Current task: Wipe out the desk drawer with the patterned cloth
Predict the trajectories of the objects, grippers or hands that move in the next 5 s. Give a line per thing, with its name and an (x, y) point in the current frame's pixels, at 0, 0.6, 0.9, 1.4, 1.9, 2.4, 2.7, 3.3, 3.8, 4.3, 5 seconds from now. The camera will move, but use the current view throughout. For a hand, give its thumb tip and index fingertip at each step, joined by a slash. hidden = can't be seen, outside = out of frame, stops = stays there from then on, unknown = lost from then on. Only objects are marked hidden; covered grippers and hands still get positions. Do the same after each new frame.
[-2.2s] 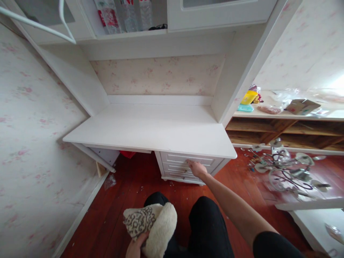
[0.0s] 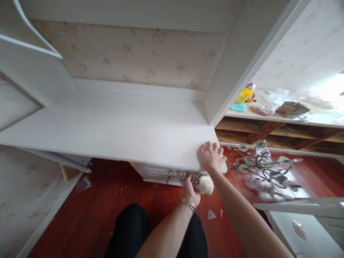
cream patterned cloth: (195, 181) (147, 175) (148, 177) (195, 181) (166, 179) (148, 174) (190, 182) (171, 179) (148, 174) (199, 181) (149, 174)
left hand: (192, 174)/(196, 172) (148, 171)/(148, 167) (150, 174)/(148, 166) (194, 174)/(198, 171) (165, 175)/(167, 172) (152, 176)/(150, 169) (190, 182)/(191, 175) (173, 179)/(172, 175) (152, 177)/(148, 169) (199, 183)/(199, 179) (148, 171)/(147, 165)

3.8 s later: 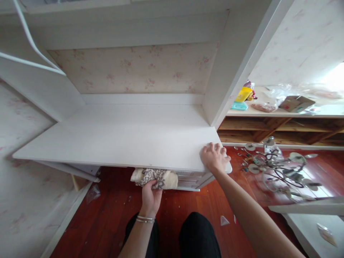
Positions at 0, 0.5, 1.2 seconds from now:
cream patterned cloth: (154, 178) (205, 183) (155, 178)
left hand: (158, 180)/(154, 173) (205, 185)/(205, 181) (154, 175)/(152, 169)

